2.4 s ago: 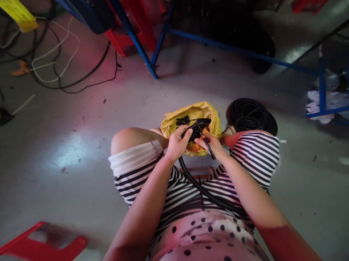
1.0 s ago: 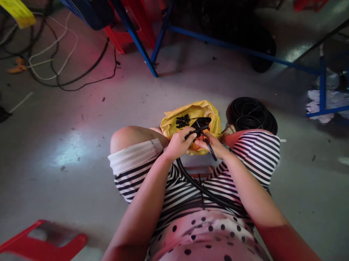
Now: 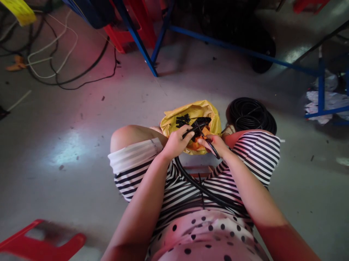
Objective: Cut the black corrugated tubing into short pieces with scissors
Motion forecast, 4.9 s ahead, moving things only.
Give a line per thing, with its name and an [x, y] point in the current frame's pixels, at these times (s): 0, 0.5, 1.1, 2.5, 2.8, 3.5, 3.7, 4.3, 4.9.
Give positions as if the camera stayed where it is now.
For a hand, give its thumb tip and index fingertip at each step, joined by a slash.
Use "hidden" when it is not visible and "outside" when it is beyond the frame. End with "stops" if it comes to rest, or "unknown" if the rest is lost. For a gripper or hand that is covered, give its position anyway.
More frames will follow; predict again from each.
right hand: [196, 141]/[207, 146] [196, 143]/[202, 145] [196, 142]/[207, 146] [194, 144]/[200, 144] [194, 145]/[199, 144] [194, 146]/[201, 145] [194, 147]/[201, 145] [194, 145]/[207, 148] [195, 146]/[202, 147]

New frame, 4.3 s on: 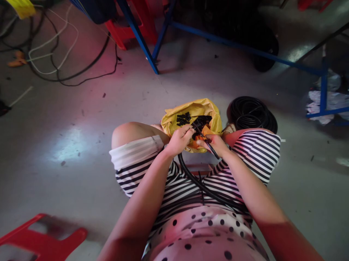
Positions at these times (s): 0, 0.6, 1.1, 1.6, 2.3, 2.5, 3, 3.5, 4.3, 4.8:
scissors with black handles: [207, 141] [207, 142] [207, 141] [208, 142] [207, 139] [208, 137] [219, 125] [207, 137] stops
bunch of black corrugated tubing: [193, 180] [193, 180] [193, 179] [192, 179] [193, 180] [193, 180] [199, 176] [196, 174] stops
right hand: [195, 143]/[207, 146] [195, 144]/[203, 145] [195, 144]/[207, 145] [195, 143]/[206, 144] [195, 141]/[209, 143] [197, 138]/[208, 141] [208, 126]/[212, 129] [197, 138]/[201, 138] [197, 139]/[204, 140] [196, 140]/[204, 140]

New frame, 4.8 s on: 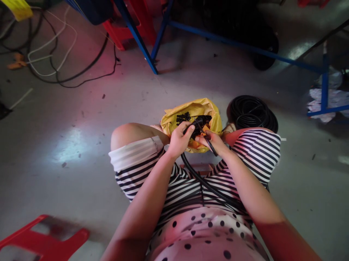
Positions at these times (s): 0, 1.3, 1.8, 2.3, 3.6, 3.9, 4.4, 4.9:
left hand: [194, 126]/[194, 127] [195, 131]/[196, 130] [196, 133]/[197, 132] [195, 128]/[192, 131] [190, 125]/[191, 128] [191, 126]/[192, 127] stops

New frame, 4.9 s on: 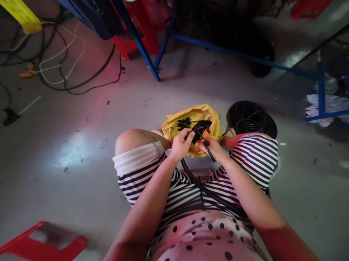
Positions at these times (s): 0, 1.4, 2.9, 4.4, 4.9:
scissors with black handles: [206, 144] [207, 144] [206, 145] [217, 129] [208, 142]
right hand: [196, 144]/[203, 146] [196, 145]/[202, 145] [194, 145]/[206, 149] [205, 132]/[209, 132] [196, 144]/[200, 142]

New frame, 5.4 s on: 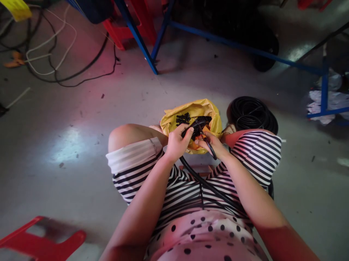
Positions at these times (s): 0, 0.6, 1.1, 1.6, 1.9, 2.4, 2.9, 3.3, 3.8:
left hand: [192, 129]/[192, 132] [193, 129]/[193, 132] [193, 129]/[193, 132] [193, 129]/[193, 132] [193, 130]/[193, 133] [192, 129]/[192, 134] [194, 134]/[195, 134] [196, 136]/[197, 136] [194, 133]/[194, 133]
right hand: [195, 142]/[200, 141] [195, 142]/[200, 142] [195, 142]/[200, 141] [195, 141]/[199, 142] [195, 142]/[200, 142] [195, 142]/[208, 145] [194, 145]/[202, 145] [194, 146]/[200, 145] [193, 145]/[203, 149]

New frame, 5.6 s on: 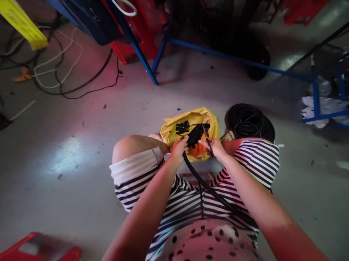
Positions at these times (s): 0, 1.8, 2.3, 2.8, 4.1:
scissors with black handles: [208, 140] [177, 110] [193, 122] [203, 118] [210, 131]
bunch of black corrugated tubing: [198, 178] hidden [203, 161] [195, 180] [195, 179]
right hand: [197, 142]/[205, 147] [176, 111]/[178, 110] [187, 130]/[192, 126] [193, 131]/[199, 125] [193, 140]/[202, 136]

